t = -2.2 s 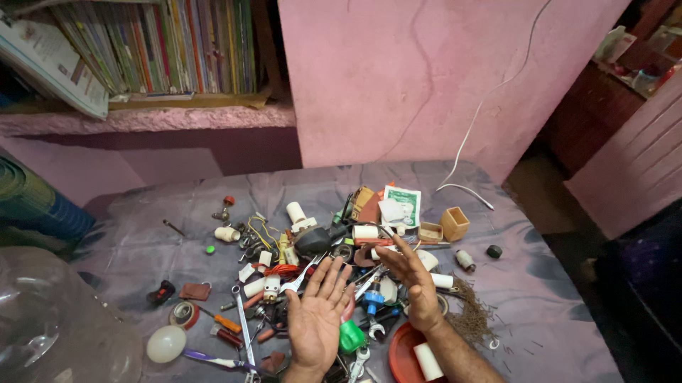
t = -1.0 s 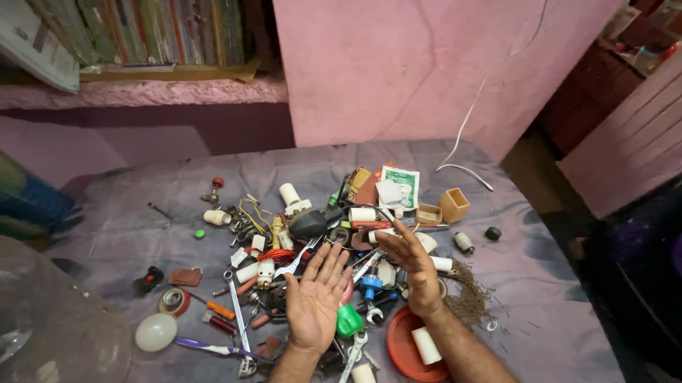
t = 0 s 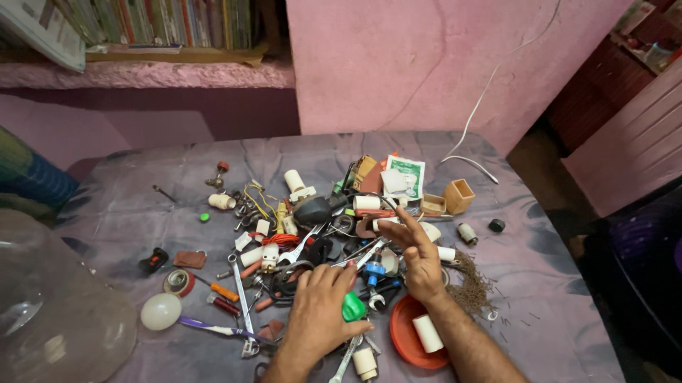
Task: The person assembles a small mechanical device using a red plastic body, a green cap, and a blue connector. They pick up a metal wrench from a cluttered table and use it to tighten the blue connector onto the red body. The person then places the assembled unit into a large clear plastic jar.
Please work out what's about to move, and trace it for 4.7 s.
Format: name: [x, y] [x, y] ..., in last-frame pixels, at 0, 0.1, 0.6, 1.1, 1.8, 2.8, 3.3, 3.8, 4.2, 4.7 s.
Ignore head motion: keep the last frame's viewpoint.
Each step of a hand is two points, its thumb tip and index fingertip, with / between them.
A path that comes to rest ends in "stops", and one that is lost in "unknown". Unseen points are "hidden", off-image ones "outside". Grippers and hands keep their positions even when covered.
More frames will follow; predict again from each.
red plastic tap body with blue connector: hidden hidden [329, 259] [341, 280] [341, 259] [346, 265] [346, 258] [353, 266] [339, 263] [346, 259]
green plastic cap: [354, 306] [353, 308] [348, 276] [364, 278] [365, 278] [375, 271] [374, 271] [376, 281] [364, 277] [372, 273]
left hand: [369, 331]/[354, 267] [365, 329]/[352, 267] [366, 290]/[327, 239] [329, 265]/[347, 258] [342, 266]/[348, 269] [347, 284]/[351, 262] [343, 278]/[335, 241] [355, 293]/[353, 246] [345, 278]/[342, 241] [334, 267]/[336, 250]
right hand: [411, 253]/[400, 209] [409, 249]/[401, 207] [371, 290]/[371, 235] [364, 301]/[367, 260] [360, 298]/[366, 259] [370, 293]/[366, 271] [368, 290]/[370, 267] [387, 268]/[380, 260] [366, 298]/[371, 259] [373, 297]/[377, 263]

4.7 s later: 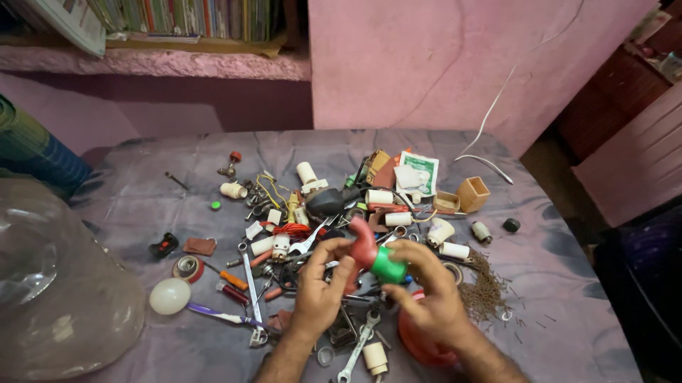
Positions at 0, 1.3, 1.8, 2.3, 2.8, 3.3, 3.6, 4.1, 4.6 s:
red plastic tap body with blue connector: [361, 251] [357, 258] [362, 257] [360, 261] [356, 256] [306, 247] [294, 247] [266, 224] [277, 229]
green plastic cap: [389, 265] [387, 271] [390, 274] [389, 278] [383, 274] [329, 241] [306, 234] [286, 216] [292, 216]
square metal bracket: hidden hidden hidden hidden [338, 335] [338, 335] [335, 326] [348, 276] hidden
left hand: [350, 259]/[351, 243] [358, 263]/[360, 253] [361, 267]/[366, 259] [362, 270]/[366, 265] [355, 264]/[362, 262] [293, 243]/[318, 240] [278, 236]/[310, 224] [250, 219]/[277, 212] [259, 220]/[280, 214]
right hand: [388, 290]/[394, 256] [386, 290]/[390, 265] [385, 290]/[389, 254] [402, 288]/[395, 255] [388, 280]/[390, 264] [360, 336]/[358, 297] [348, 359]/[328, 339] [365, 306]/[346, 291] [332, 333]/[321, 282]

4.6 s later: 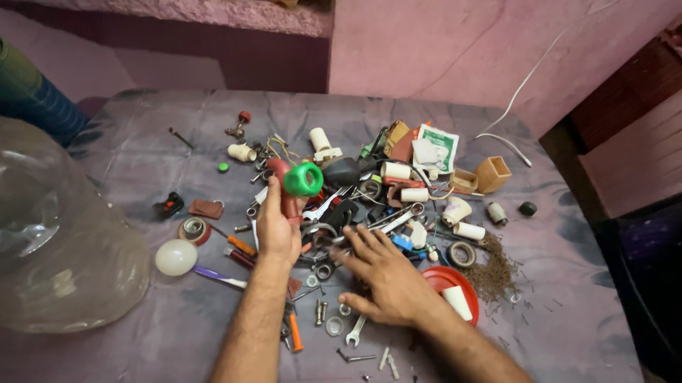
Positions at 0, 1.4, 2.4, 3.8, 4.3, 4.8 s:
red plastic tap body with blue connector: [288, 191] [296, 195] [325, 204] [334, 215] [349, 219] [378, 236]
green plastic cap: [304, 180] [318, 188] [346, 199] [354, 212] [373, 225] [398, 246]
thin screwdriver with blue end: hidden hidden hidden [452, 211] [472, 238] [471, 247]
left hand: [269, 181]/[291, 176] [285, 183]/[320, 186] [313, 192]/[345, 199] [320, 204]/[348, 208] [356, 227]/[368, 223] [384, 243]/[391, 227]
right hand: [342, 299]/[334, 249] [392, 210]/[394, 214] [391, 196]/[392, 180] [434, 209]/[432, 198] [456, 238]/[454, 233] [463, 252]/[464, 245]

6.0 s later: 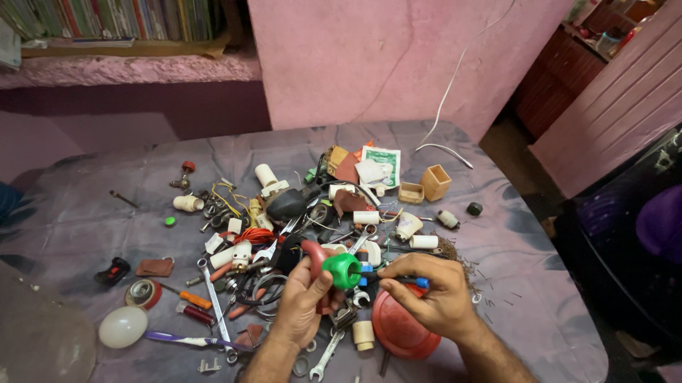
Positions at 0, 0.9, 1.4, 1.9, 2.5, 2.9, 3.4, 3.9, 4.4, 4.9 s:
red plastic tap body with blue connector: [319, 266] [306, 263] [297, 263] [298, 265] [296, 263] [300, 265] [299, 264] [300, 264] [301, 263] [306, 264]
green plastic cap: [342, 271] [335, 275] [325, 277] [329, 280] [324, 274] [329, 275] [329, 272] [331, 269] [331, 267] [336, 263]
thin screwdriver with blue end: [394, 279] [367, 278] [351, 281] [351, 283] [343, 278] [347, 278] [349, 275] [359, 273] [357, 270] [361, 265]
left hand: [327, 272]/[336, 256] [333, 277]/[327, 263] [322, 272]/[317, 269] [330, 282]/[319, 270] [323, 270]/[313, 269] [331, 276]/[318, 270] [330, 274]/[321, 263] [329, 271]/[324, 260] [327, 269]/[322, 259] [323, 266]/[326, 254]
right hand: [385, 283]/[387, 272] [369, 281]/[371, 278] [355, 291]/[359, 279] [354, 291]/[350, 292] [353, 288]/[347, 274] [352, 283]/[353, 272] [352, 286]/[357, 271] [358, 276]/[362, 264] [361, 275]/[364, 261] [368, 275]/[366, 259]

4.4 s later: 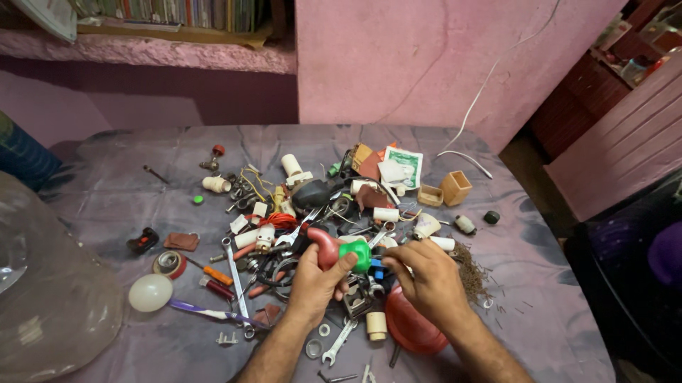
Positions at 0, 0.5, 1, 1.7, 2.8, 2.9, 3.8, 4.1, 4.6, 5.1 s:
red plastic tap body with blue connector: [326, 249] [331, 250] [332, 248] [331, 246] [333, 253] [333, 253] [343, 271] stops
green plastic cap: [355, 255] [362, 251] [365, 250] [363, 249] [370, 250] [369, 249] [434, 272] [421, 292] [418, 286] [418, 286]
thin screwdriver with blue end: [382, 259] [387, 254] [388, 256] [392, 255] [398, 254] [399, 248] [425, 264] [409, 282] [395, 268] [387, 270]
right hand: [384, 264]/[389, 251] [393, 264]/[392, 248] [394, 259]/[397, 249] [390, 265]/[394, 247] [392, 259]/[395, 246] [399, 255]/[400, 244] [433, 298]/[420, 267] [428, 318]/[408, 282] [400, 271]/[398, 256] [392, 279]/[392, 264]

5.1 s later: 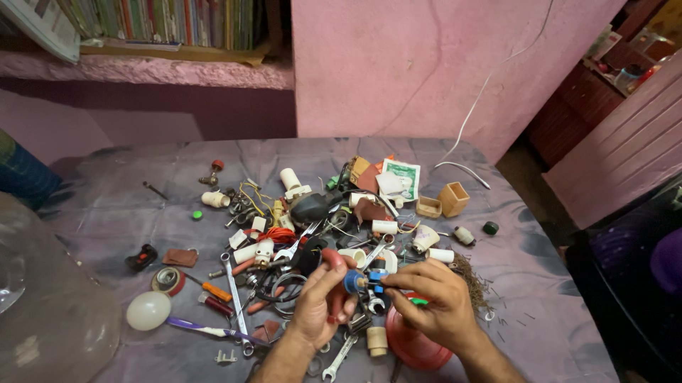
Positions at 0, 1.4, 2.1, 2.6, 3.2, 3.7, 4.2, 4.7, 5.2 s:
red plastic tap body with blue connector: [340, 282] [335, 282] [354, 283] [320, 269] [334, 280] [341, 278] [322, 273] [318, 270] [315, 269]
dark metal wrench: hidden hidden hidden hidden hidden hidden hidden [368, 300] [399, 244]
left hand: [339, 265]/[352, 264] [327, 261]/[345, 264] [350, 270]/[363, 262] [303, 254]/[323, 251] [326, 260]/[349, 260] [334, 262]/[351, 263] [310, 254]/[332, 253] [309, 254]/[325, 248] [308, 253]/[318, 248]
right hand: [389, 293]/[388, 278] [384, 287]/[388, 276] [382, 291]/[383, 273] [416, 257]/[418, 231] [393, 279]/[390, 257] [380, 288]/[383, 266] [377, 314]/[369, 299] [371, 310]/[369, 296] [429, 246]/[430, 240]

